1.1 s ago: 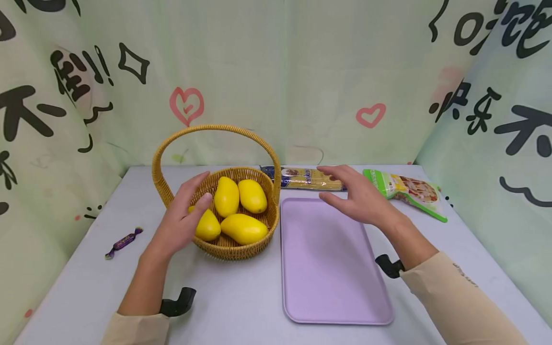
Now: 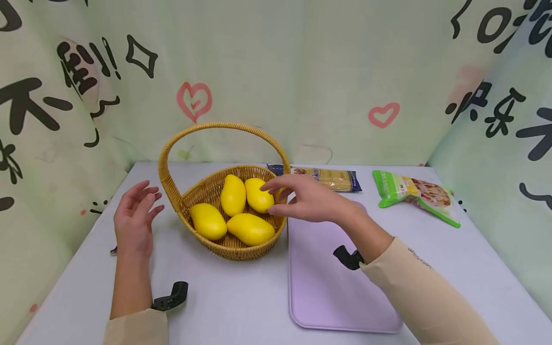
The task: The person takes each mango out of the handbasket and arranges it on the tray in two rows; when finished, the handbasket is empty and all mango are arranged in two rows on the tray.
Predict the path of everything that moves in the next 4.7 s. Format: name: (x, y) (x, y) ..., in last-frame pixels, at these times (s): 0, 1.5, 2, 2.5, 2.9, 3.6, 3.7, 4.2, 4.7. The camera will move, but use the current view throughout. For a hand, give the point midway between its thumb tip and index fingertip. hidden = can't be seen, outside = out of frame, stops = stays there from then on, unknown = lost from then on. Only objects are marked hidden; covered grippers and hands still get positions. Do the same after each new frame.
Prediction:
yellow mango: (251, 229) (249, 230) (251, 225) (257, 212) (271, 213) (305, 225) (314, 224) (319, 221) (311, 219)
left hand: (162, 186) (188, 200) stops
right hand: (273, 201) (250, 228) (252, 220) (259, 207) (275, 208) (309, 220) (316, 220) (320, 215) (310, 211)

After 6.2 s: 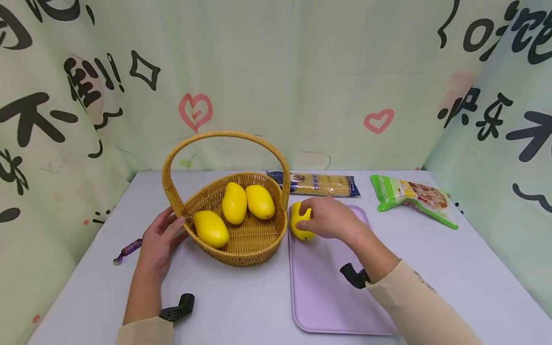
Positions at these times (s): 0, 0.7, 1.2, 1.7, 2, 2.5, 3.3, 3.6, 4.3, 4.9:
yellow mango: (260, 201) (260, 201) (259, 205) (261, 205) (260, 205) (258, 205) (252, 192) (250, 192) (261, 205) (298, 218)
right hand: (305, 221) (262, 212) (249, 203) (253, 196) (257, 198) (258, 197) (254, 192) (252, 195) (263, 208) (298, 219)

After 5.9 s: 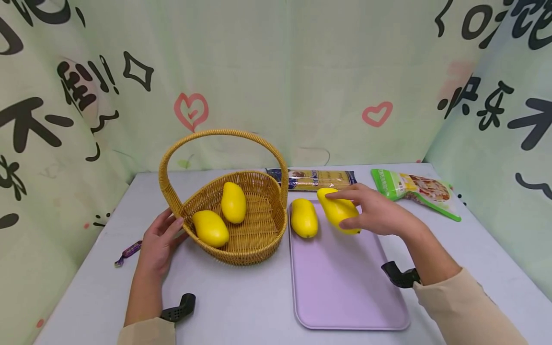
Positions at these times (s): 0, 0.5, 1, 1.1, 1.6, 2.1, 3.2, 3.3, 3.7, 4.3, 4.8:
yellow mango: (340, 211) (350, 219) (346, 219) (344, 219) (342, 219) (340, 219) (337, 216) stops
right hand: (339, 211) (347, 216) (343, 216) (341, 216) (340, 216) (343, 212) (297, 190) (288, 191) (256, 196) (240, 188) (236, 189)

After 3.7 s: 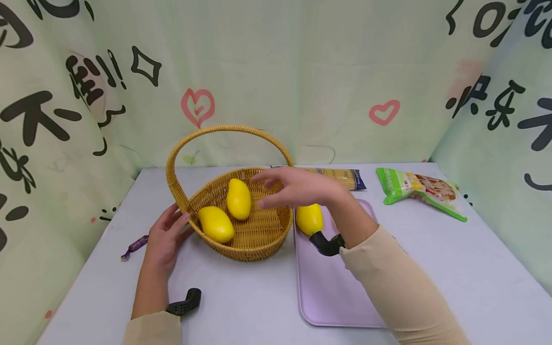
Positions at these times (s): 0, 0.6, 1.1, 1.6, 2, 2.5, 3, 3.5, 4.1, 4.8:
yellow mango: (239, 199) (239, 199) (239, 200) (238, 203) (237, 202) (237, 195) (237, 191) (245, 200) (264, 212) (304, 231)
right hand: (262, 193) (246, 185) (242, 186) (239, 196) (238, 197) (239, 189) (238, 187) (246, 197) (266, 212) (305, 230)

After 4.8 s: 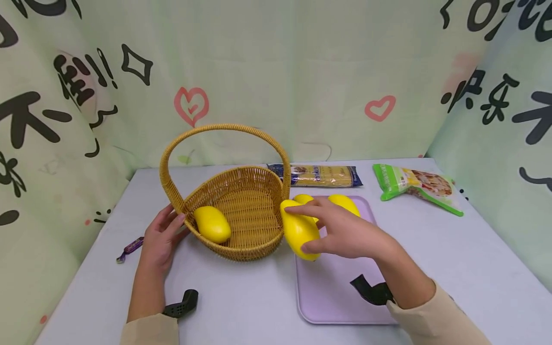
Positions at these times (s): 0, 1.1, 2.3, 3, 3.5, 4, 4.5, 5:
yellow mango: (300, 230) (314, 266) stops
right hand: (301, 229) (311, 264) (310, 257) (295, 222) (260, 204) (228, 205) (216, 211) (213, 225)

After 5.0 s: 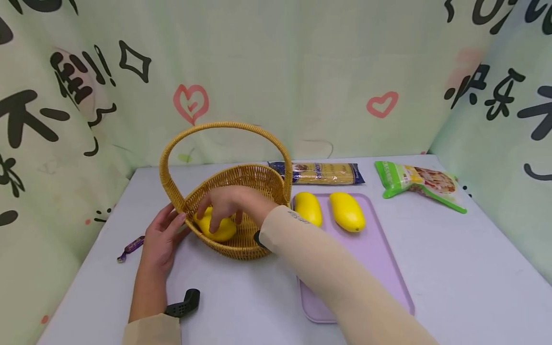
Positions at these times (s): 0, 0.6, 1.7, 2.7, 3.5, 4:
yellow mango: (216, 224) (218, 221) (239, 195) (302, 213) (357, 237) (365, 257)
right hand: (214, 224) (218, 218) (244, 196) (309, 214) (358, 234) (364, 255)

